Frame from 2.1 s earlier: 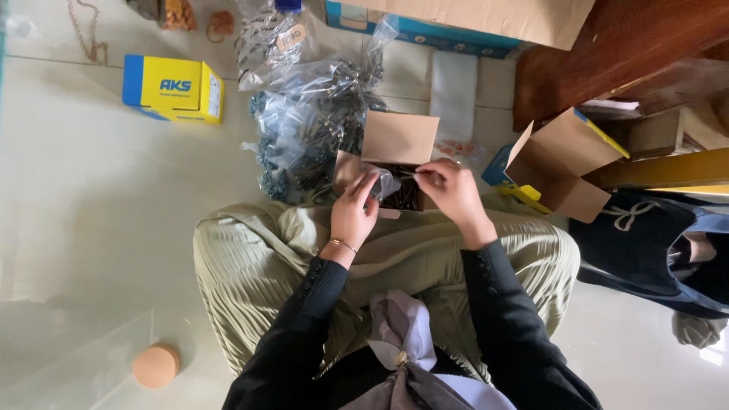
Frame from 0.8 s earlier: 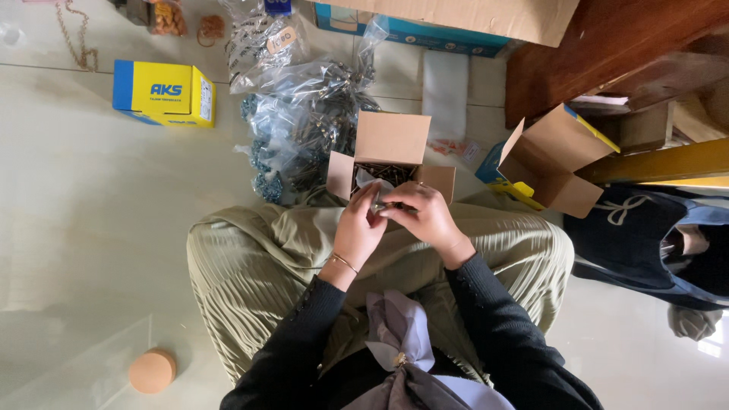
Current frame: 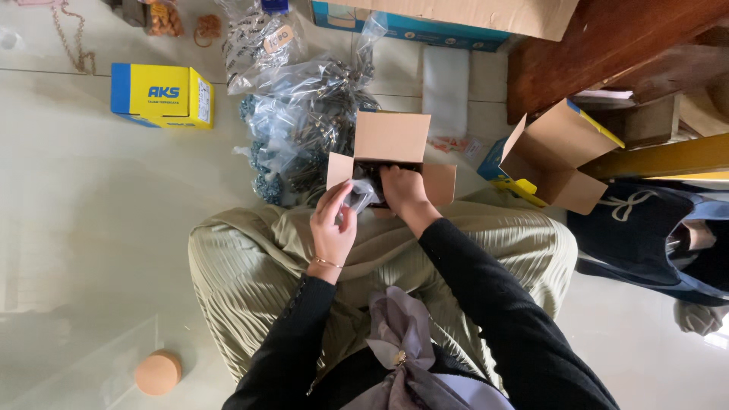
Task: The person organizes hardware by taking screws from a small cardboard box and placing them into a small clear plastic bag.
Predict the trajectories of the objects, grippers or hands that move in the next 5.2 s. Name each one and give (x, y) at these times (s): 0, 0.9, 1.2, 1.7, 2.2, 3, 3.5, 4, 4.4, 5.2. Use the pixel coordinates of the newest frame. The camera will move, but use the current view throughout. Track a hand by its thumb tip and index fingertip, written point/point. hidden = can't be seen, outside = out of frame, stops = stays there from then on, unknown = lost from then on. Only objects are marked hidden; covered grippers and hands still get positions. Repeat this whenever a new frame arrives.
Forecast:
long metal screw: hidden hidden hidden hidden (405, 170) (366, 210) hidden hidden hidden hidden
left hand: (343, 206)/(354, 184) (361, 207)/(363, 182) (353, 212)/(361, 184) (355, 208)/(364, 184) (360, 209)/(365, 184) (362, 208)/(362, 182) (360, 211)/(361, 183) (354, 214)/(364, 186) (361, 213)/(362, 184) (352, 215)/(353, 185)
right hand: (390, 183)/(389, 181) (380, 198)/(378, 195) (388, 172)/(388, 165) (392, 180)/(391, 184) (420, 180)/(422, 172) (377, 210)/(377, 202) (393, 170)/(392, 170) (402, 189)/(409, 200) (405, 196)/(409, 194) (386, 183)/(385, 178)

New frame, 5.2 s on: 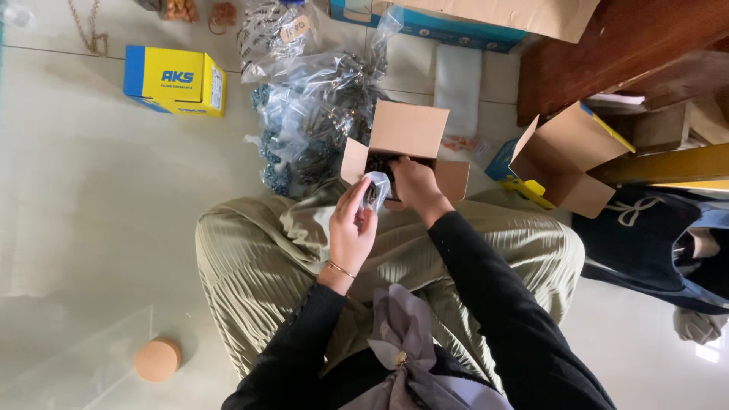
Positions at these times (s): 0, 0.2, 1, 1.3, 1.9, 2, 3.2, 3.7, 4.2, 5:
right hand: (396, 179)/(395, 174) (397, 180)/(395, 177) (425, 175)/(422, 170) (390, 187)/(388, 174) (398, 173)/(399, 180) (401, 180)/(404, 180) (400, 188)/(394, 172) (395, 183)/(395, 185) (412, 196)/(412, 195) (398, 180)/(396, 172)

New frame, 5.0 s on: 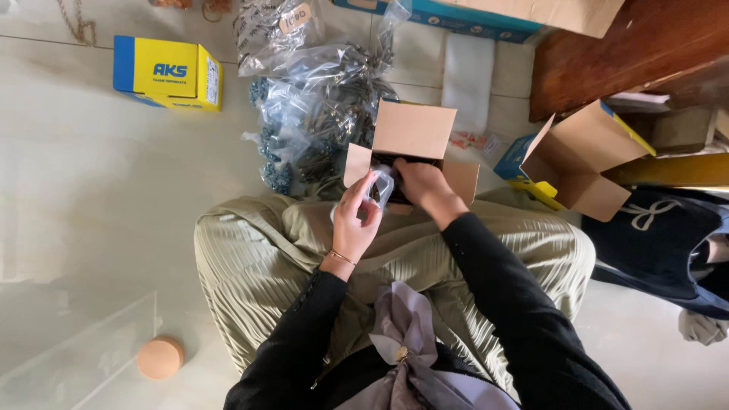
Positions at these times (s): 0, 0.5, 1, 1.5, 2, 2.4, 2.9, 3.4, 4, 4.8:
right hand: (401, 179)/(399, 170) (438, 188)/(434, 179) (403, 173)/(399, 163) (408, 173)/(413, 179) (413, 183)/(407, 177) (410, 171)/(407, 159) (411, 185)/(411, 182) (391, 202)/(389, 180) (409, 171)/(407, 173) (421, 168)/(420, 161)

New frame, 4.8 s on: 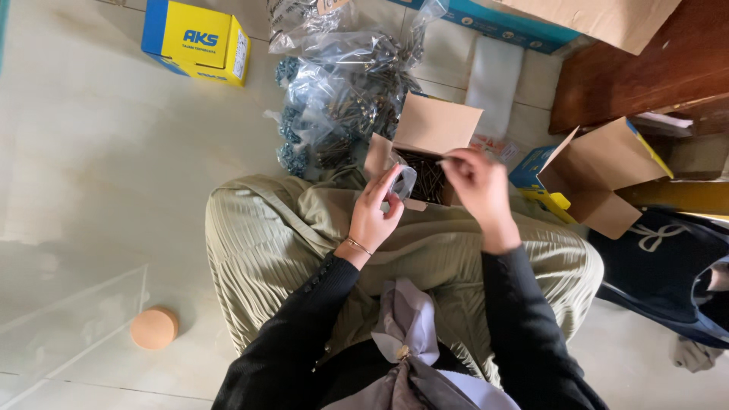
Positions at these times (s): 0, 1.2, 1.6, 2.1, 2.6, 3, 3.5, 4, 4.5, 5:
right hand: (445, 164)/(445, 156) (421, 166)/(419, 169) (443, 165)/(447, 159) (436, 166)/(440, 154) (427, 177)/(428, 181) (467, 175)/(467, 171) (445, 167)/(442, 169) (426, 179)/(428, 184) (453, 179)/(451, 175) (451, 178)/(447, 166)

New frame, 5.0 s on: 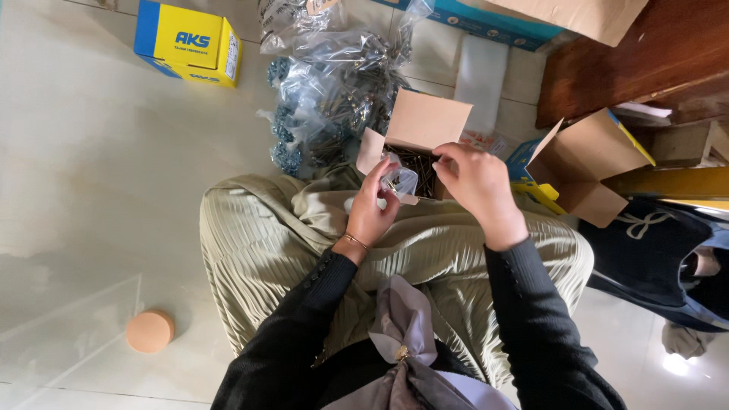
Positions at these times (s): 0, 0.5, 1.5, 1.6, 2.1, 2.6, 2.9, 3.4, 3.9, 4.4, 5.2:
small clear plastic bag: (400, 180) (401, 181) (403, 180) (404, 181) (405, 185) (404, 183) (404, 187) (403, 191) (399, 182) (401, 184) (424, 164)
left hand: (388, 194)/(387, 156) (386, 190)/(386, 153) (392, 191)/(392, 154) (392, 192)/(393, 156) (388, 191)/(388, 155) (389, 188)/(388, 153) (389, 192)/(389, 156) (388, 196)/(388, 160) (390, 195)/(391, 158) (385, 193)/(376, 157) (403, 161)/(378, 115)
right hand: (441, 168)/(436, 157) (415, 179)/(420, 183) (464, 171)/(467, 166) (454, 179)/(456, 174) (424, 176)/(424, 176) (420, 169)/(416, 161) (421, 168)/(417, 160) (428, 179)/(426, 157) (413, 197)/(413, 197) (439, 154)/(437, 145) (411, 157)/(410, 153)

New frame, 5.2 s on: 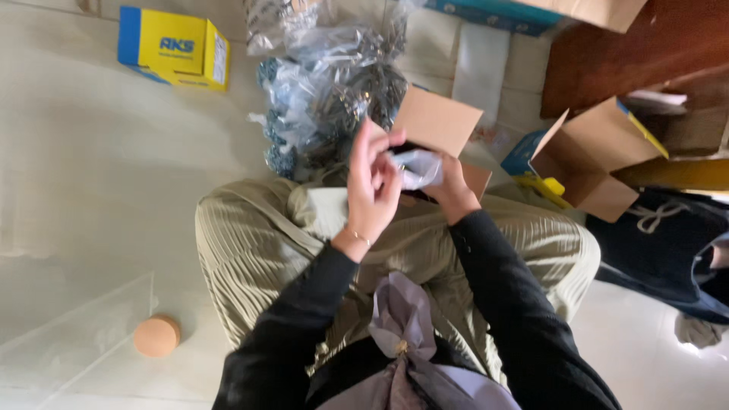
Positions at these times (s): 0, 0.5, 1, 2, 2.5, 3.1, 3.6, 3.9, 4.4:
small clear plastic bag: (415, 169) (407, 37) (307, 59) hidden hidden hidden hidden hidden hidden
flat empty plastic bag: (480, 73) (480, 73) (480, 73) (480, 73) (480, 73) (480, 73) (479, 75) (481, 85) (500, 145)
left hand: (393, 165)/(364, 119) (374, 39)/outside (287, 83)/(260, 58) (377, 154)/(372, 121) (379, 157)/(381, 131) (385, 169)/(392, 147) (386, 174)/(393, 155) stops
right hand: (406, 156)/(406, 152) (408, 173)/(406, 162) (404, 175)/(405, 163) (480, 122)/(474, 108) (481, 120)/(480, 115) (487, 150)/(487, 143) (472, 139)/(474, 132) (484, 131)/(493, 128) (530, 121)/(534, 125)

